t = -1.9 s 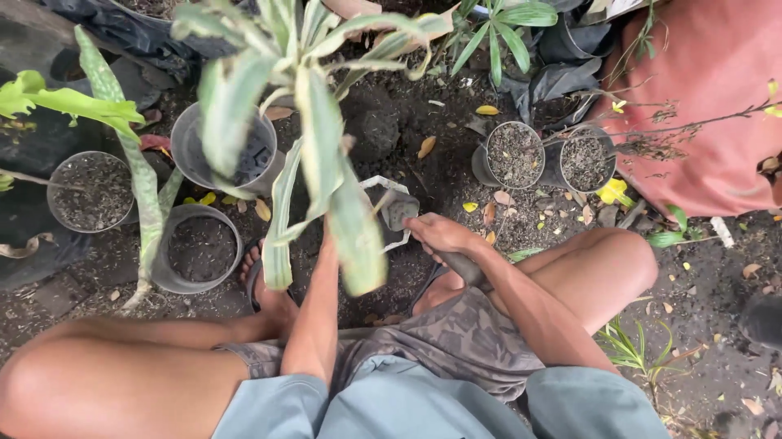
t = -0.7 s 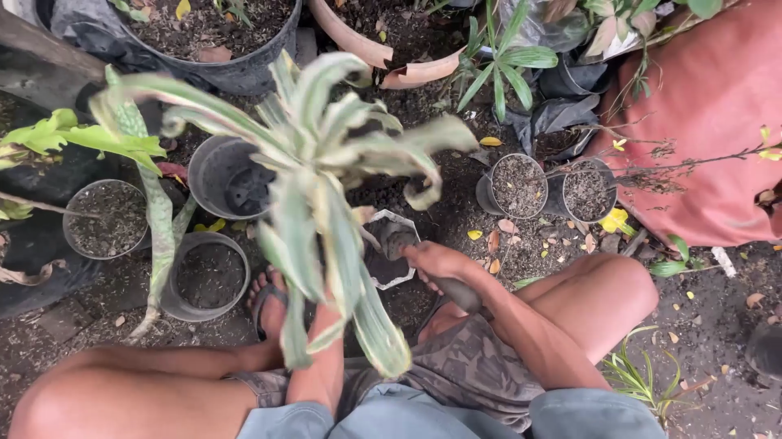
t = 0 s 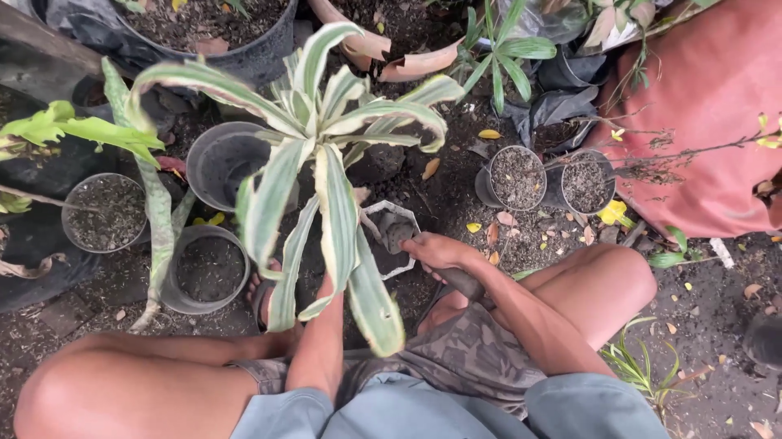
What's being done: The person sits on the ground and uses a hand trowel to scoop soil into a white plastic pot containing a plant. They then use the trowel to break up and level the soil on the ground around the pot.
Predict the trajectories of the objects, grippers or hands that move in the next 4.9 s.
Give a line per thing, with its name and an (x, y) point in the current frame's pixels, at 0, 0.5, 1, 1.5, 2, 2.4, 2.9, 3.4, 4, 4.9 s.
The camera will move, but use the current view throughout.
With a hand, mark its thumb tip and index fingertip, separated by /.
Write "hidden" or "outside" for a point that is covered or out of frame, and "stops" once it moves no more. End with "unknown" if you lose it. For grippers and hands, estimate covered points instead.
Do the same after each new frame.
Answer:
metal hand trowel: (429, 259) (441, 265) (446, 263) (442, 268) (446, 269) (448, 271) (438, 288) (438, 285) (432, 323) (468, 296)
left hand: (353, 210)/(360, 209) (361, 230)/(365, 232) (356, 223)/(356, 220) (359, 219)/(362, 221) (362, 220)/(363, 219) (362, 221)/(361, 220) (364, 218)/(366, 216) (362, 217)/(363, 216) (366, 217)/(368, 219) (368, 214)/(366, 213)
right hand: (407, 247)/(419, 262) (419, 250)/(433, 268) (426, 246)/(437, 265) (421, 251)/(431, 270) (423, 252)/(435, 271) (426, 256)/(438, 275) (421, 278)/(431, 300) (418, 268)/(427, 291) (416, 315)/(423, 333) (423, 269)/(418, 248)

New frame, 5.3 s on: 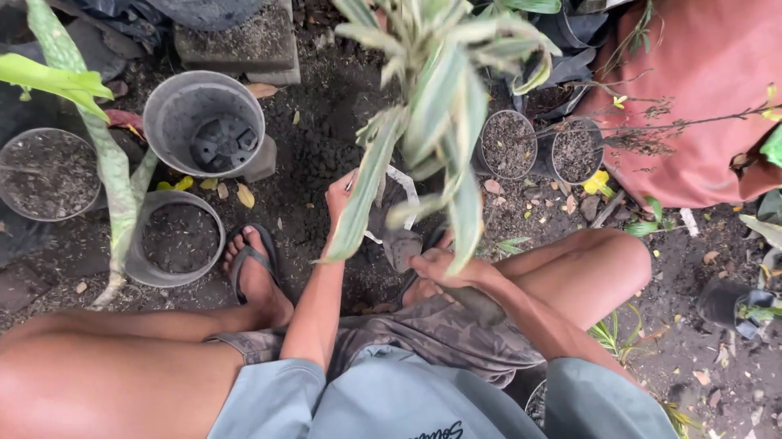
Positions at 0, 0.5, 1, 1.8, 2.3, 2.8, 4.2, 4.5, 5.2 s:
metal hand trowel: (436, 274) (453, 235) (463, 242) (477, 256) (470, 281) (455, 233) (460, 250) (470, 258) (437, 268)
right hand: (411, 263)/(429, 286) (427, 218)/(439, 240) (440, 225)/(452, 245) (443, 222)/(451, 246) (429, 243)/(434, 257) (432, 208)/(448, 232) (434, 231)/(450, 252) (446, 251)/(460, 264) (416, 258)/(434, 274)

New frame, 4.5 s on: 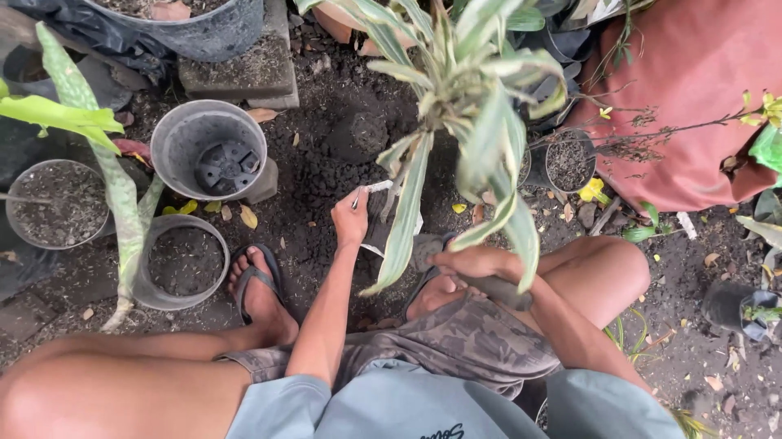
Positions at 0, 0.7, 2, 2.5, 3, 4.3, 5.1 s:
white pot with variegated plant: (387, 218) (382, 216) (379, 219) (377, 213) (379, 212) (387, 196) (387, 196)
metal hand trowel: (464, 271) (432, 281) (429, 268) (434, 262) (455, 198) (419, 215) (337, 202)
left hand: (365, 190)/(363, 187) (362, 202)/(362, 197) (356, 200)/(349, 193) (357, 207)/(342, 199) (368, 228)/(347, 215) (354, 214)/(350, 212) (326, 219)/(333, 211)
right hand: (441, 264)/(455, 277) (412, 272)/(430, 287) (407, 256)/(424, 275) (410, 250)/(428, 271) (446, 186)/(442, 191) (409, 219)/(410, 224) (341, 232)/(341, 218)

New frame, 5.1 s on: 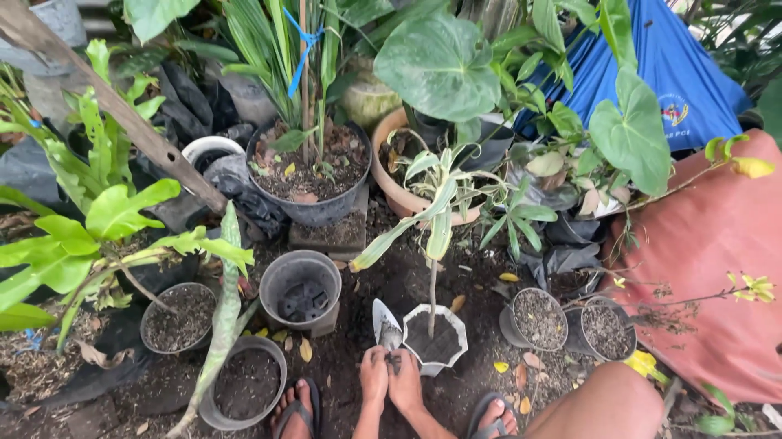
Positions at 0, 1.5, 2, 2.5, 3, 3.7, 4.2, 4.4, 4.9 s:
left hand: (379, 353)/(385, 348) (79, 380)/(59, 384) (33, 393)/(33, 386) outside (408, 290)/(406, 280) (426, 318)/(426, 314) (432, 314)/(432, 309) (431, 311)/(435, 308) (412, 333)/(394, 336)
right hand: (390, 367)/(391, 354) outside outside (165, 356)/(163, 352) (415, 279)/(402, 272) (464, 309)/(465, 310) (466, 312)/(465, 314) (466, 310)/(462, 311) (462, 319)/(457, 322)

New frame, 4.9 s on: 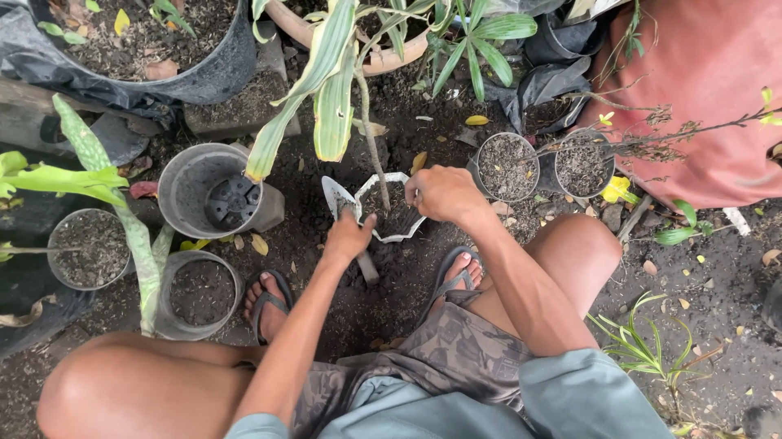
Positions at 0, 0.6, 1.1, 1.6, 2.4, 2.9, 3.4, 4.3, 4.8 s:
white pot with variegated plant: (391, 207) (392, 211) (456, 164) outside (625, 259) (628, 244) stops
metal hand trowel: (351, 227) (351, 227) (351, 227) (351, 227) (351, 227) (351, 227) (351, 227) (372, 214) (392, 180)
left hand: (370, 215)/(353, 219) (373, 230)/(361, 216) (439, 188)/(436, 167) (773, 239)/(739, 235) (626, 247)/(612, 231) (531, 156)/(553, 92) (338, 186)/(391, 170) (403, 236)/(390, 236) (355, 216)/(364, 215)
right hand: (419, 200)/(414, 202) (419, 198)/(423, 201) (493, 161)/(489, 154) outside (627, 284)/(627, 284) (562, 170)/(579, 113) (366, 184)/(360, 146) (398, 184)/(430, 190) (394, 202)/(402, 195)

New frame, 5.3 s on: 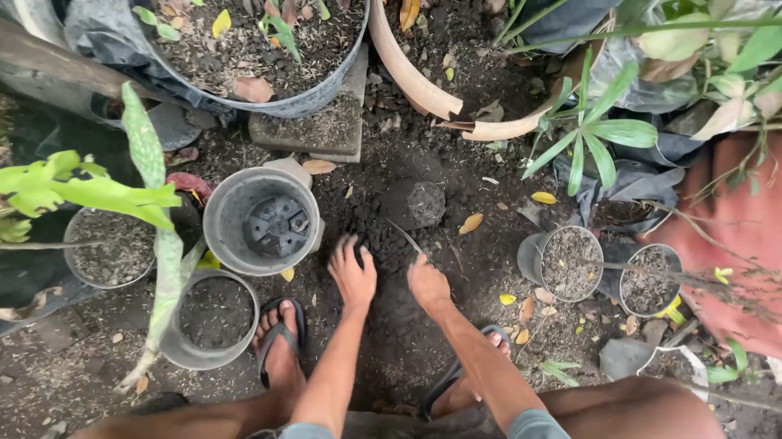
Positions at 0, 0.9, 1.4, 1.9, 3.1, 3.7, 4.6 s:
metal hand trowel: (415, 248) (467, 276) (438, 273) (400, 235) (487, 286) (465, 297) (412, 320)
left hand: (365, 248)/(359, 236) (387, 303)/(377, 281) (351, 298)/(324, 282) (376, 283)/(375, 275) (411, 306)/(397, 285) (391, 301)/(382, 290) (383, 279)/(386, 293)
right hand: (412, 267)/(423, 266) (463, 294)/(473, 287) (439, 291)/(450, 288) (394, 250)/(407, 252) (474, 292)/(476, 299) (446, 310)/(444, 312) (399, 327)/(408, 320)

